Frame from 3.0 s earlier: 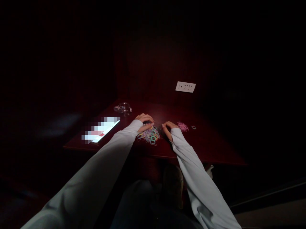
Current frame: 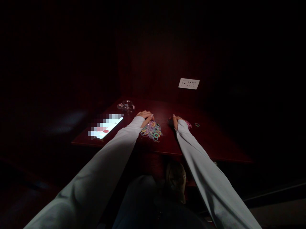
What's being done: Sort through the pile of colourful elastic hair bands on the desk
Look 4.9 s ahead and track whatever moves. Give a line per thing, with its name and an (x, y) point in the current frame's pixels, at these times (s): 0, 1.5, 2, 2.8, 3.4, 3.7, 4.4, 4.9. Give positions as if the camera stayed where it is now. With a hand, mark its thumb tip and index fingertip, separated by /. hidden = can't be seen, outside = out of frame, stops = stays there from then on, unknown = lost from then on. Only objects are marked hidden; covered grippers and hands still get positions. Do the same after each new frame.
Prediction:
right hand: (172, 113)/(169, 121) (158, 121)/(162, 128) (162, 116)/(160, 124) (172, 114)/(170, 120) (162, 128)/(167, 137) (159, 130)/(165, 136) (159, 129)/(162, 134) (162, 125)/(163, 132)

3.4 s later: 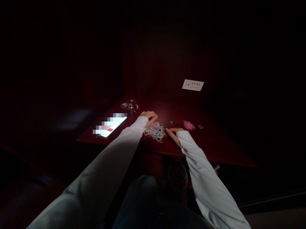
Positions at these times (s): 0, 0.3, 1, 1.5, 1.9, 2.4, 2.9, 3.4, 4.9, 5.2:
small pink hair band: hidden hidden (164, 130) (166, 127) (167, 125) (165, 123) (164, 122) stops
left hand: (157, 116)/(157, 121) (157, 116)/(157, 121) (157, 116)/(157, 122) (157, 116)/(157, 123) (157, 116)/(157, 123) (163, 125)/(162, 124) (162, 123)/(161, 126) (164, 124)/(161, 126) (163, 120)/(161, 122) (163, 121)/(161, 122)
right hand: (165, 129)/(169, 138) (162, 131)/(168, 137) (163, 130)/(165, 135) (165, 126)/(166, 132) (167, 124)/(168, 131) (165, 122)/(164, 128) (164, 121)/(163, 127) (164, 121)/(164, 128) (162, 126)/(160, 127) (161, 125)/(161, 127)

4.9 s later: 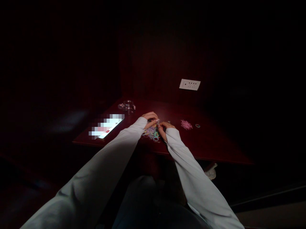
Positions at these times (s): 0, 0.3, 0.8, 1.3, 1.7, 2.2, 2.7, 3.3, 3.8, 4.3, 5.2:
left hand: (159, 120)/(157, 122) (159, 120)/(157, 122) (159, 120)/(157, 123) (158, 119)/(156, 122) (160, 121)/(157, 125) (157, 118)/(155, 122) (156, 118)/(155, 124) (156, 118)/(155, 124) (142, 107)/(143, 115) (144, 111)/(144, 117) (145, 120)/(149, 122)
right hand: (158, 125)/(157, 127) (158, 125)/(157, 127) (160, 123)/(160, 127) (157, 125)/(159, 129) (157, 124)/(158, 127) (174, 119)/(175, 123) (171, 119)/(170, 117) (161, 118)/(160, 121) (175, 116)/(175, 121) (173, 117)/(173, 124) (160, 137)/(161, 137)

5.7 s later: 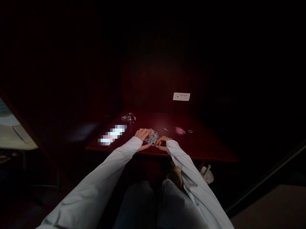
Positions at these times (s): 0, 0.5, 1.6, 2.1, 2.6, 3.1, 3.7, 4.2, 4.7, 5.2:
small pink hair band: (156, 145) (160, 141) (158, 139) (158, 138) hidden hidden hidden hidden hidden hidden
left hand: (150, 143)/(151, 139) (156, 140)/(159, 137) (156, 137)/(157, 140) (157, 136)/(157, 139) (151, 132)/(152, 128) (150, 132)/(151, 128) (148, 131)/(150, 129) (155, 137)/(158, 137) (154, 137)/(157, 134) (159, 140)/(159, 140)
right hand: (156, 146)/(156, 145) (158, 141)/(159, 142) (157, 139)/(158, 140) (157, 138)/(156, 142) (168, 127)/(169, 130) (169, 129)/(169, 125) (164, 129)/(162, 128) (160, 139)/(160, 138) stops

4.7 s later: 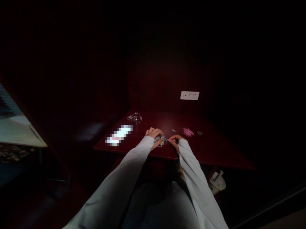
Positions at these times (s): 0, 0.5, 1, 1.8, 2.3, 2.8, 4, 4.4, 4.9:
small pale hair band: (166, 140) (166, 140) (166, 140) (174, 129) (170, 129) hidden hidden hidden hidden
left hand: (161, 139)/(164, 136) (165, 142)/(166, 142) (164, 140)/(164, 141) (152, 131)/(153, 133) (152, 131)/(152, 132) (147, 127)/(149, 129) (149, 128)/(152, 132) (156, 131)/(158, 133) (156, 131)/(157, 133)
right hand: (167, 139)/(168, 141) (167, 139)/(168, 141) (168, 139)/(168, 141) (175, 127)/(175, 131) (170, 128)/(170, 133) (155, 142)/(155, 139) (157, 134)/(157, 135) (158, 133)/(159, 133) (160, 132)/(160, 133)

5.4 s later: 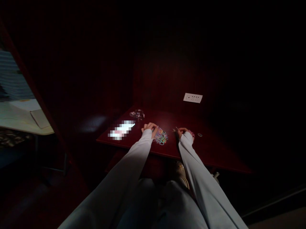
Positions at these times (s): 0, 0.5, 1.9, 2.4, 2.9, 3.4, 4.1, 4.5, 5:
left hand: (156, 127)/(157, 130) (155, 128)/(156, 129) (153, 131)/(158, 132) (154, 131)/(158, 132) (155, 131)/(159, 132) (161, 131)/(160, 131) (159, 130)/(159, 131) stops

